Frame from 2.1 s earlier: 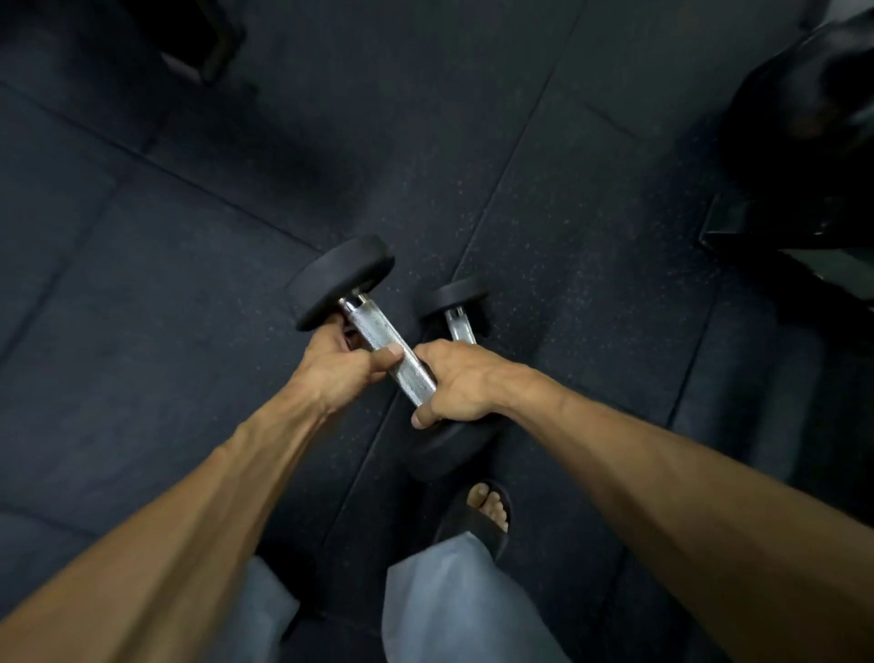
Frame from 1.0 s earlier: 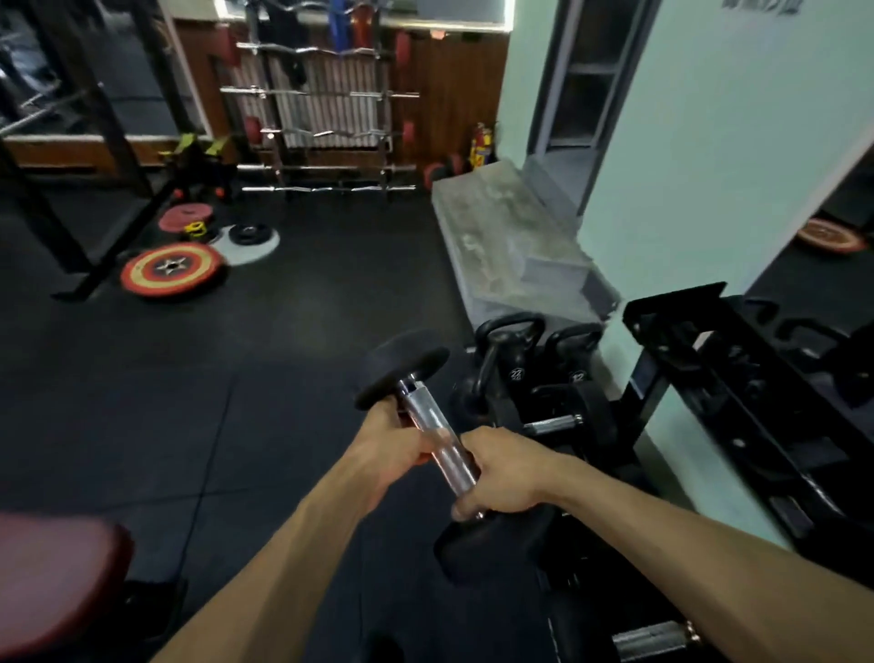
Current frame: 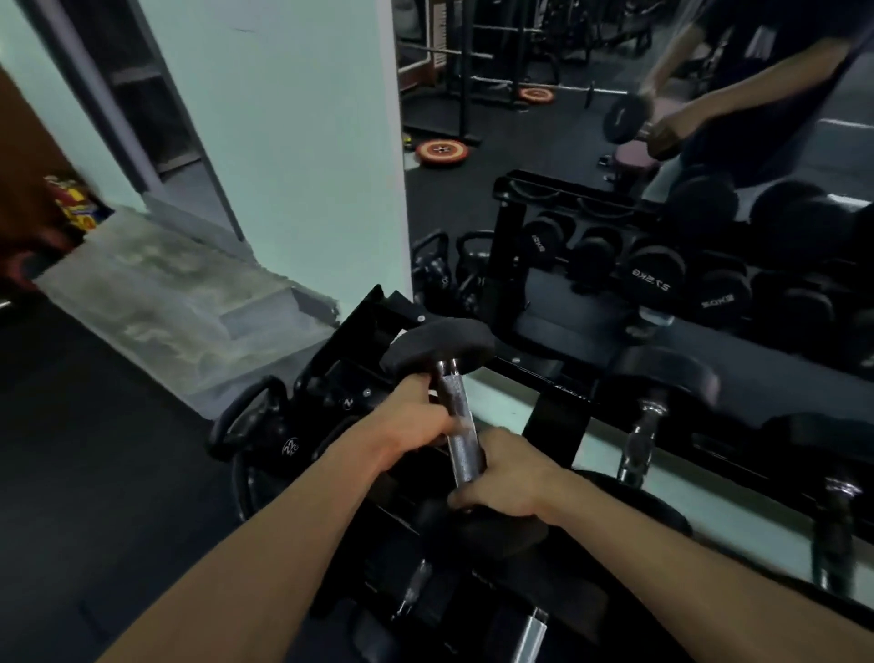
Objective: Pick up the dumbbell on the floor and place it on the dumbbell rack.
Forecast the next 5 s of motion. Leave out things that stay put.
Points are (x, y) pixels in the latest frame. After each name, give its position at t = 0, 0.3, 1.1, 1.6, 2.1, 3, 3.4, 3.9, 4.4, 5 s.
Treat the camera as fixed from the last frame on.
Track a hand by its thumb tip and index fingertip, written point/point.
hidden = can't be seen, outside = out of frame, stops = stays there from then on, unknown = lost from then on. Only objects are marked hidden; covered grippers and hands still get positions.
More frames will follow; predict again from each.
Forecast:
small black 5 kg dumbbell: (460, 429) (479, 397) (497, 389) stops
left hand: (466, 427)/(461, 396) (481, 390)/(488, 368) (502, 382)/(506, 373) (479, 373)/(474, 365) (452, 397)/(437, 365) outside outside outside outside outside
right hand: (444, 504)/(464, 470) (446, 444)/(470, 422) (461, 417)/(487, 411) (478, 403)/(503, 400) (477, 390)/(490, 349) outside outside outside outside outside

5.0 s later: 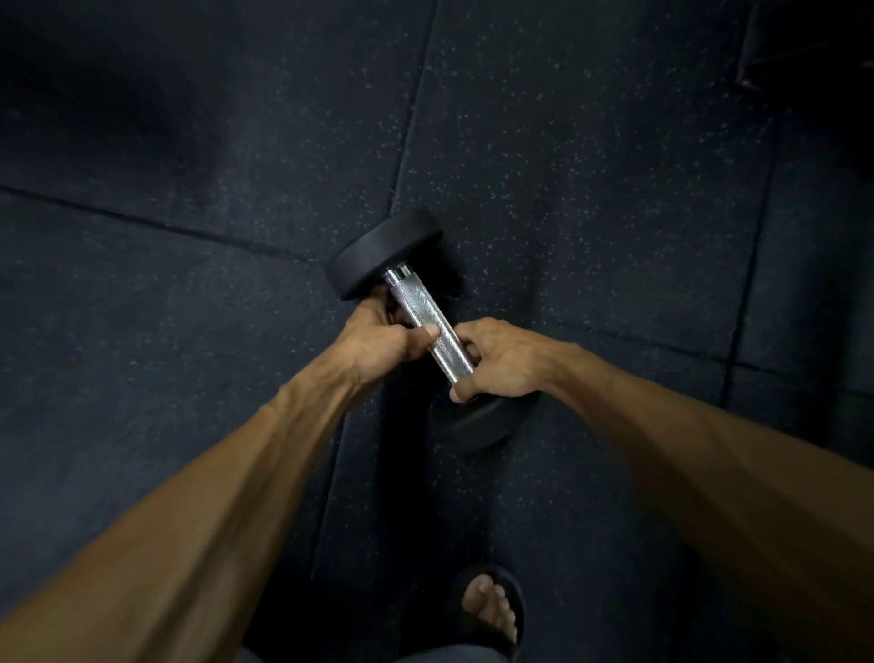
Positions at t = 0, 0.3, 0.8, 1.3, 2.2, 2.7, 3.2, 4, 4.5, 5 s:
small black 5 kg dumbbell: (430, 328) (413, 360) hidden hidden hidden hidden hidden hidden hidden hidden
left hand: (439, 336)/(425, 300) (416, 366)/(404, 330) unknown
right hand: (451, 399)/(440, 358) (438, 444)/(426, 394) unknown

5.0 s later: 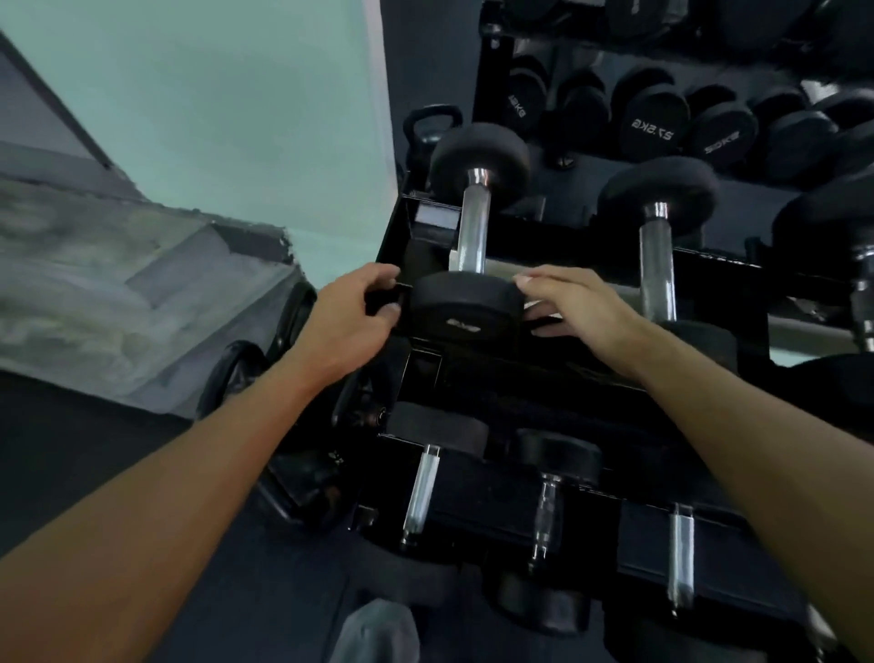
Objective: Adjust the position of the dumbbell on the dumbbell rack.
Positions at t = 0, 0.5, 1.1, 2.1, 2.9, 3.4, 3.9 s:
left hand: (396, 306)/(397, 271) (422, 313)/(429, 272) (410, 310)/(427, 273) (505, 404)/(460, 351) (613, 361)/(605, 314) (607, 357)/(613, 314) (624, 366)/(613, 313)
right hand: (519, 283)/(502, 291) (498, 325)/(503, 297) (488, 323)/(492, 295) (609, 398)/(597, 346) (702, 382)/(706, 347) (696, 383)/(703, 349) (710, 387)/(713, 349)

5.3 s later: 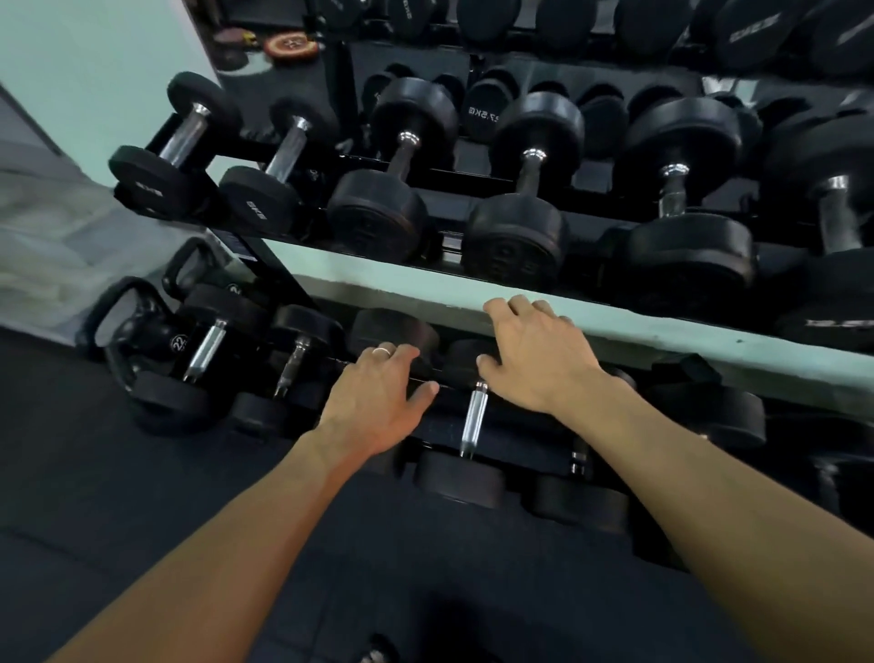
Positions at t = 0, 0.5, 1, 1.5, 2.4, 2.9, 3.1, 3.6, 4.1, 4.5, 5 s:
left hand: (435, 380)/(414, 349) (603, 395)/(573, 352) (849, 393)/(790, 346) (872, 335)/(818, 290) outside outside outside outside outside outside outside
right hand: (479, 352)/(490, 309) (660, 377)/(668, 332) outside outside outside outside outside outside outside outside outside

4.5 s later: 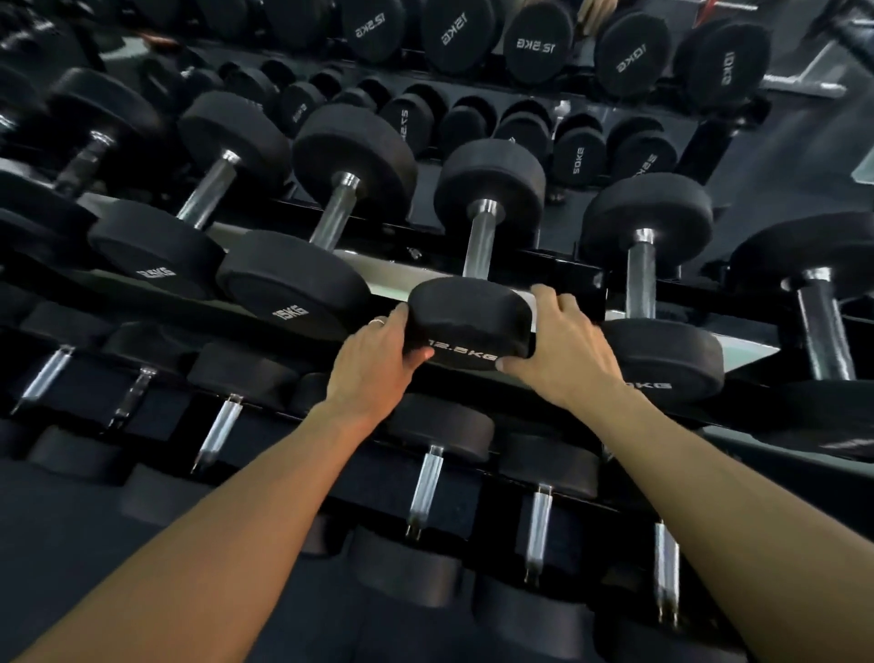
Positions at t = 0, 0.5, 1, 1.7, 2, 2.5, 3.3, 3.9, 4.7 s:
left hand: (430, 343)/(411, 308) (420, 331)/(410, 297) (420, 331)/(408, 298) (513, 464)/(486, 438) (626, 522)/(589, 473) (727, 538)/(671, 477) (827, 463)/(778, 395) (782, 423)/(768, 426) (802, 428)/(779, 423)
right hand: (497, 363)/(530, 295) (487, 360)/(516, 313) (489, 362)/(516, 310) (565, 484)/(587, 431) (666, 533)/(682, 465) (778, 536)/(777, 467) outside outside outside

